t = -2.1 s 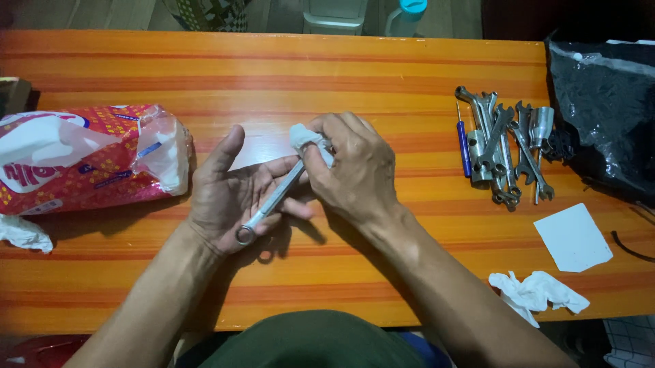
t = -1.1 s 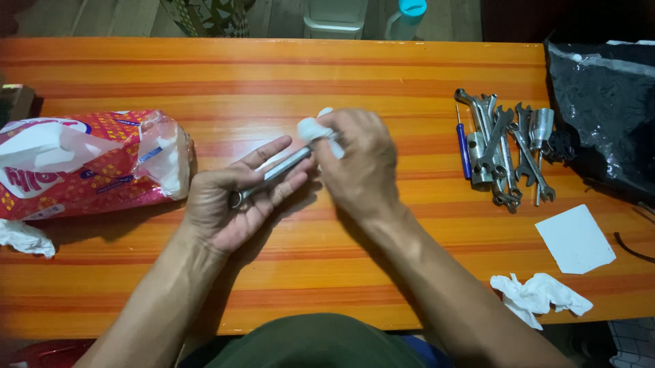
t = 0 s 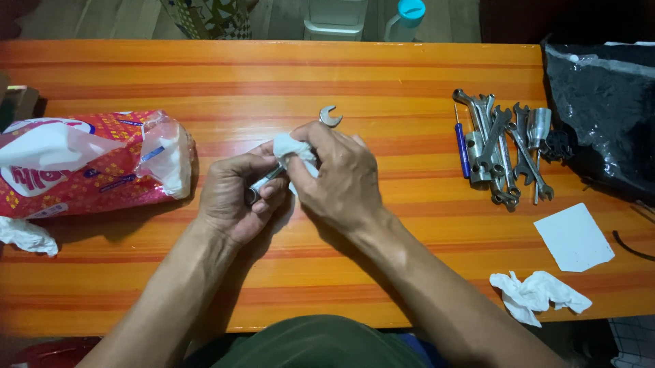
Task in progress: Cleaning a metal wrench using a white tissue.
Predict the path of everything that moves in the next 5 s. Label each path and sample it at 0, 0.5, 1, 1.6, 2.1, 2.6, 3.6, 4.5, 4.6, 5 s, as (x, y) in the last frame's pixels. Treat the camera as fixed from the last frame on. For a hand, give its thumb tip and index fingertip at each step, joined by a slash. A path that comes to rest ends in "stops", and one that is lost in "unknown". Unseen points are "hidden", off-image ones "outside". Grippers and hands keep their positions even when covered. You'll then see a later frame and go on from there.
silver combination wrench: (291, 156) (295, 158) (292, 151) (292, 158) (290, 154) (302, 161) (300, 158) (304, 156) stops
crumpled white tissue: (296, 152) (337, 117) (301, 120) (303, 141) (302, 150) (298, 161) (292, 168) (314, 126) (300, 141) (309, 130)
left hand: (269, 159)/(288, 143) (277, 169)/(298, 142) (276, 158)/(287, 157) (279, 160)/(296, 174) (274, 156)/(292, 173) (270, 146)/(301, 186) (259, 142)/(297, 185) (263, 132)/(306, 165) (262, 128)/(304, 163) (265, 131)/(308, 169)
right hand: (296, 153)/(301, 144) (332, 107)/(334, 100) (305, 133)/(295, 134) (326, 143)/(326, 169) (311, 140)/(321, 127) (301, 152)/(313, 134) (289, 160)/(301, 151) (311, 132)/(318, 122) (305, 141)/(312, 137) (318, 139)/(309, 126)

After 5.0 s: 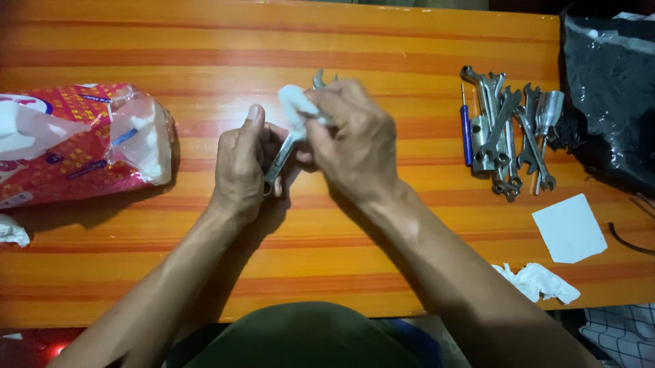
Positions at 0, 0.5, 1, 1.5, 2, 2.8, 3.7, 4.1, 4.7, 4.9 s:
crumpled white tissue: (299, 106) (296, 110) (274, 153) (270, 145) (299, 108) (265, 162) (291, 110) (303, 117) (303, 118) (275, 154)
left hand: (249, 108)/(299, 150) (243, 103)/(293, 144) (241, 107)/(284, 153) (245, 105)/(280, 144) (249, 107)/(297, 153) (243, 110)/(290, 143) (250, 108)/(281, 152) (263, 117)/(291, 149) (261, 114)/(298, 152) (263, 114)/(295, 145)
right hand: (310, 118)/(299, 102) (320, 123)/(306, 104) (299, 160)/(287, 130) (301, 137)/(293, 106) (317, 113)/(313, 89) (284, 183)/(263, 158) (315, 128)/(309, 103) (307, 124)/(308, 105) (315, 121)/(309, 99) (287, 176)/(275, 162)

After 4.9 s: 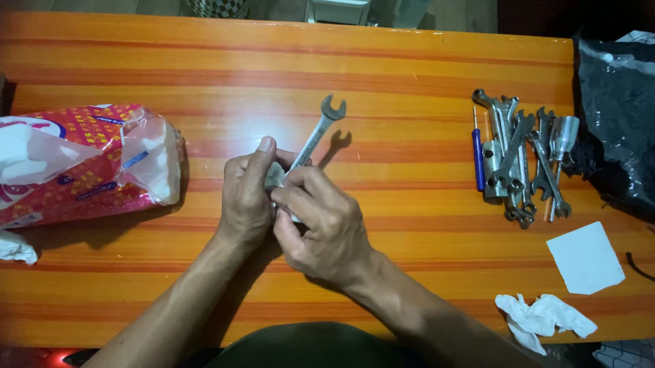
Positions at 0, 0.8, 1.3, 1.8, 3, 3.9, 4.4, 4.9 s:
silver combination wrench: (302, 160) (300, 155) (296, 153) (297, 153) (290, 150) (286, 167) (290, 175) (295, 176)
crumpled white tissue: (278, 182) (305, 136) (287, 152) (281, 161) (296, 174) (315, 137) (336, 128) (336, 132)
left hand: (266, 140)/(299, 170) (263, 140)/(300, 172) (252, 138)/(287, 179) (254, 139)/(290, 179) (278, 164)/(297, 148) (279, 170)/(294, 137) (284, 178)/(303, 140) (287, 182)/(305, 140)
right hand: (290, 204)/(279, 190) (315, 150)/(307, 133) (297, 170)/(289, 151) (289, 190)/(281, 175) (286, 178)/(291, 151) (313, 137)/(308, 133) (329, 127)/(323, 126) (338, 128)/(328, 122)

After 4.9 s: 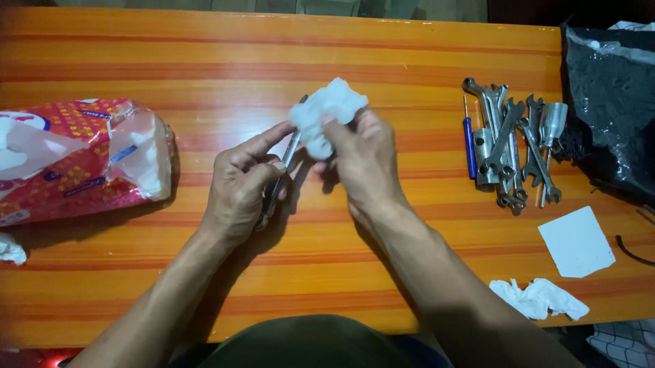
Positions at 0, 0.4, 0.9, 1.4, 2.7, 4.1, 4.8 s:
silver combination wrench: (286, 162) (286, 164) (288, 167) (290, 169) (274, 161) (265, 157) (267, 135)
crumpled white tissue: (326, 114) (327, 112) (323, 113) (324, 113) (254, 155) (254, 146) (256, 125)
left hand: (278, 167)/(295, 125) (274, 160)/(296, 126) (279, 152)/(298, 126) (278, 150)/(298, 125) (215, 108)/(295, 125) (217, 97)/(283, 136) (228, 94)/(265, 115)
right hand: (328, 111)/(318, 105) (322, 112)/(313, 108) (324, 109)/(317, 105) (319, 116)/(310, 111) (281, 158)/(271, 141) (265, 185)/(248, 165) (290, 149)/(267, 113)

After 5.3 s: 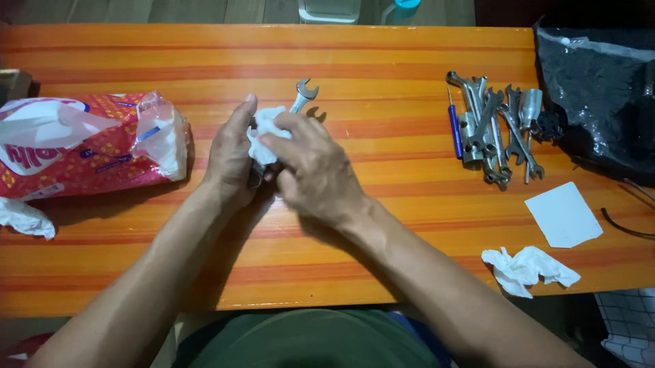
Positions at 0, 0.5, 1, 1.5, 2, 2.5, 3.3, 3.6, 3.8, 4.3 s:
silver combination wrench: (279, 136) (281, 129) (287, 130) (288, 112) (286, 110) (278, 111) (283, 114) (285, 120) (292, 122) (285, 127)
crumpled white tissue: (267, 133) (272, 131) (272, 132) (263, 107) (284, 81) (280, 91) (333, 70) (319, 82) (334, 67) (273, 127)
left hand: (247, 97)/(274, 120) (252, 92)/(273, 116) (253, 89)/(298, 116) (229, 49)/(270, 95) (226, 58)/(277, 110) (246, 56)/(287, 108) (284, 102)/(309, 102) (291, 111)/(313, 91) (295, 118)/(314, 101) (256, 64)/(295, 110)
right hand: (285, 169)/(262, 138) (290, 153)/(271, 132) (281, 168)/(265, 147) (266, 147)/(257, 129) (269, 129)/(268, 93) (301, 128)/(275, 100) (328, 75)/(325, 65) (322, 97)/(323, 91) (344, 84)/(340, 60) (274, 143)/(273, 133)

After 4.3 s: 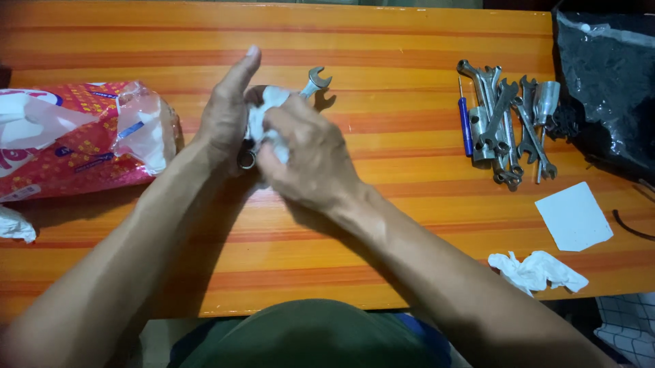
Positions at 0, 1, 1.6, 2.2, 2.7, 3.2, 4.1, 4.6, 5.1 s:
silver combination wrench: (283, 120) (274, 114) (276, 118) (270, 124) (282, 122) (293, 120) (297, 127) (303, 129) (303, 127)
crumpled white tissue: (269, 120) (265, 123) (301, 89) (262, 113) (297, 76) (281, 107) (260, 131) (279, 128) (273, 134)
left hand: (251, 49)/(293, 101) (242, 49)/(303, 91) (278, 82)/(282, 116) (247, 58)/(274, 107) (271, 83)/(277, 132) (262, 68)/(294, 116) (246, 45)/(312, 119) (258, 66)/(293, 125) (256, 69)/(291, 125)
right hand: (271, 137)/(269, 126) (270, 149)/(266, 130) (291, 96)/(296, 90) (298, 127)/(276, 106) (312, 98)/(301, 84) (304, 138)/(284, 121) (276, 160)/(260, 154) (292, 137)/(281, 109) (293, 161)/(277, 142)

